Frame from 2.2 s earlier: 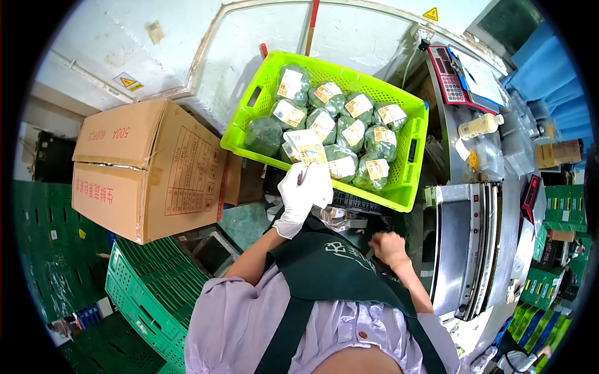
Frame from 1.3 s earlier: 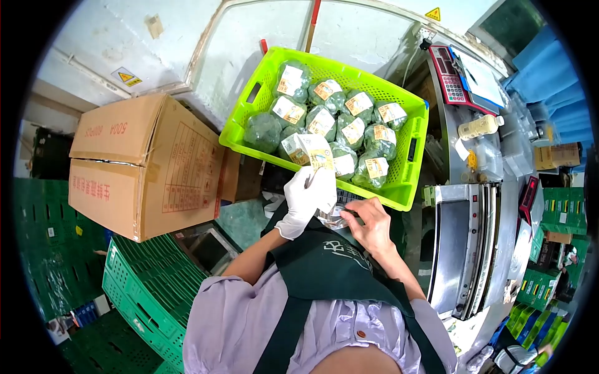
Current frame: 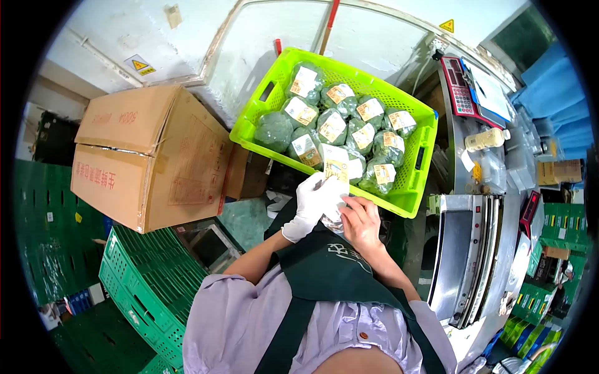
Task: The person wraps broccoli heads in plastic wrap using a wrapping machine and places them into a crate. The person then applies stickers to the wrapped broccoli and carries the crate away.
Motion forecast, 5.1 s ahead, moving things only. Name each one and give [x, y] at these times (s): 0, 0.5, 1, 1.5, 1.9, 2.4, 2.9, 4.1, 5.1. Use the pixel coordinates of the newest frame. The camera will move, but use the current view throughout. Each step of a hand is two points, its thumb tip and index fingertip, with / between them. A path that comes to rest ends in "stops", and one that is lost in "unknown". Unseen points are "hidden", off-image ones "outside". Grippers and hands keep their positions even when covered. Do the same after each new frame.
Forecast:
lime green crate of wrapped broccoli: [337, 131] [337, 131] [337, 131] [337, 131] [337, 131] [337, 131] [337, 131] [341, 137] [252, 344]
sticker sheet with orange and white labels: [334, 169] [241, 170] [237, 172] [287, 158] [367, 219] [421, 269] [430, 229] [436, 224] hidden
single orange and white sticker: hidden [298, 146] [266, 125] [274, 131] [274, 131] [274, 131] [274, 131] [269, 124] [183, 328]
left hand: [332, 181]/[333, 178] [240, 181]/[244, 177] [234, 179]/[238, 178] [281, 178]/[279, 175] [364, 217]/[371, 210] [433, 259]/[437, 256] [448, 223]/[438, 219] [279, 64]/[277, 69] [90, 172]/[119, 172]
right hand: [343, 216]/[342, 207] [304, 141]/[308, 142] [259, 131]/[262, 109] [293, 135]/[288, 132] [369, 219]/[373, 216] [438, 275]/[449, 271] [425, 280]/[429, 277] [421, 159]/[423, 172] outside

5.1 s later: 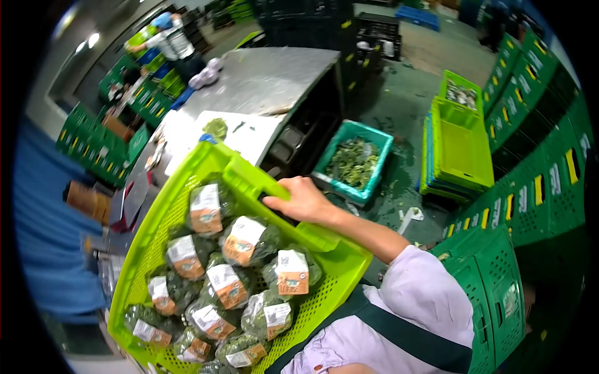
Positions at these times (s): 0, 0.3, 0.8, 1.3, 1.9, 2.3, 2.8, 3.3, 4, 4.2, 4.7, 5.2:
lime green crate of wrapped broccoli: [232, 271] [294, 211] [357, 157] [386, 104] [397, 71] [413, 56] [433, 56] [436, 58] [443, 73] [447, 75] stops
single orange and white sticker: [234, 311] [237, 281] [291, 170] [335, 87] [367, 45] [388, 27] [412, 28] [427, 34] [434, 42] [438, 45] [432, 51] [435, 64]
left hand: [152, 342]/[158, 340] [172, 234]/[172, 230] [265, 122]/[261, 121] [313, 64]/[310, 66] [344, 37]/[342, 39] [366, 21]/[365, 23] [402, 25]/[401, 28] [418, 29]/[420, 37] [439, 42]/[439, 47] [442, 45]/[440, 46] [419, 45]/[420, 51] [411, 56]/[413, 61]
right hand: [267, 202]/[275, 193] [382, 166]/[386, 163] [446, 155]/[451, 157] [454, 101]/[458, 105] [446, 65]/[451, 70] [457, 54]/[460, 59] [461, 51]/[463, 56] [452, 37]/[459, 43] [460, 64]/[463, 71] [462, 72]/[464, 80] [474, 70]/[477, 75] [474, 68]/[477, 69]

